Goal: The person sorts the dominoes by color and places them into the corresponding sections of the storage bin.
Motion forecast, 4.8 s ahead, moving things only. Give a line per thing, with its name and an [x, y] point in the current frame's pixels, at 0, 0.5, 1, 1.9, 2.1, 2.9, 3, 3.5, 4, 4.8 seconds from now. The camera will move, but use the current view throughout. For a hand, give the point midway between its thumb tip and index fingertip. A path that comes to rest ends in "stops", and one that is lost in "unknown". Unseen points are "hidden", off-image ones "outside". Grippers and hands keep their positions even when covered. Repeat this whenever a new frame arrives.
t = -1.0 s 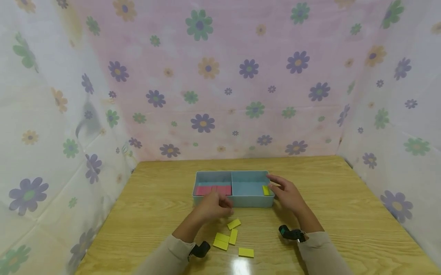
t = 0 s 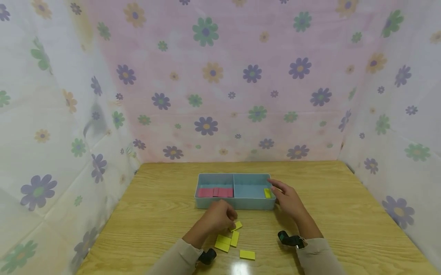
yellow domino: [236, 226] [234, 224] [235, 223] [240, 221] [244, 220] [248, 200] [249, 199] [253, 192] [259, 186] [260, 182]
left hand: [240, 225] [239, 224] [238, 225] [245, 221] [249, 219] [253, 198] [253, 196] [257, 188] [263, 183] [264, 180]

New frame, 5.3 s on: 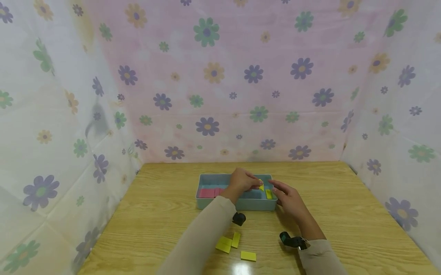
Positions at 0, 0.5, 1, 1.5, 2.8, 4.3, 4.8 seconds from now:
yellow domino: [262, 185] [263, 188] [262, 187] [261, 193] [260, 195] [264, 194] [264, 194]

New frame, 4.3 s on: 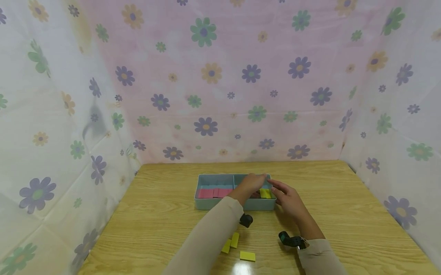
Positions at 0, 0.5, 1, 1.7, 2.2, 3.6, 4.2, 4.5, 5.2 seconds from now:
yellow domino: [228, 243] [228, 243] [228, 243] [228, 243] [228, 243] [224, 237] [223, 232] [222, 229] [221, 224]
yellow domino: [226, 249] [226, 249] [226, 249] [226, 249] [226, 249] [224, 244] [224, 238] [224, 234] [224, 234]
left hand: [267, 177] [268, 177] [263, 173] [242, 192] [236, 226] [228, 239] [226, 235] [226, 232] [228, 224]

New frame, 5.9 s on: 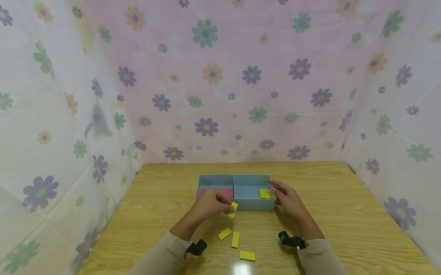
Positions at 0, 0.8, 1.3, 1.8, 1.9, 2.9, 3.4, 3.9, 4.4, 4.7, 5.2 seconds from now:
yellow domino: [233, 209] [243, 191] [246, 183] [250, 180] [250, 180] [254, 185] [252, 194] [253, 194] [255, 195] stops
left hand: [237, 210] [247, 190] [251, 183] [254, 180] [254, 180] [258, 185] [260, 185] [259, 176] [262, 175] [262, 177] [263, 183]

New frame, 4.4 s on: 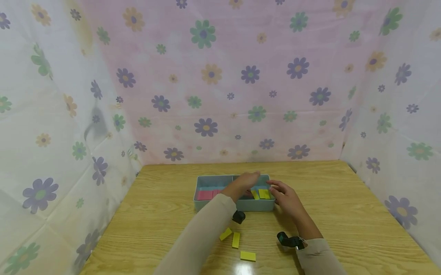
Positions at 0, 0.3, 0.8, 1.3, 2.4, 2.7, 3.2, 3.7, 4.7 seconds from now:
left hand: [262, 175] [262, 177] [263, 183] [266, 193] [246, 191] [232, 204] [229, 225] [231, 233] [230, 233]

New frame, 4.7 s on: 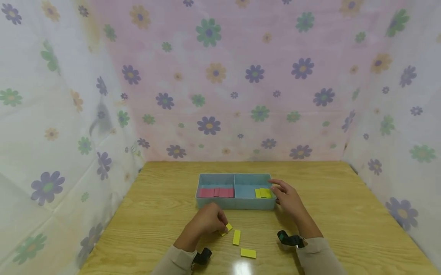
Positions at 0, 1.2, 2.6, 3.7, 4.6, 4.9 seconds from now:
yellow domino: [227, 229] [226, 227] [235, 200] [246, 183] stops
left hand: [231, 231] [231, 230] [240, 200] [250, 184] stops

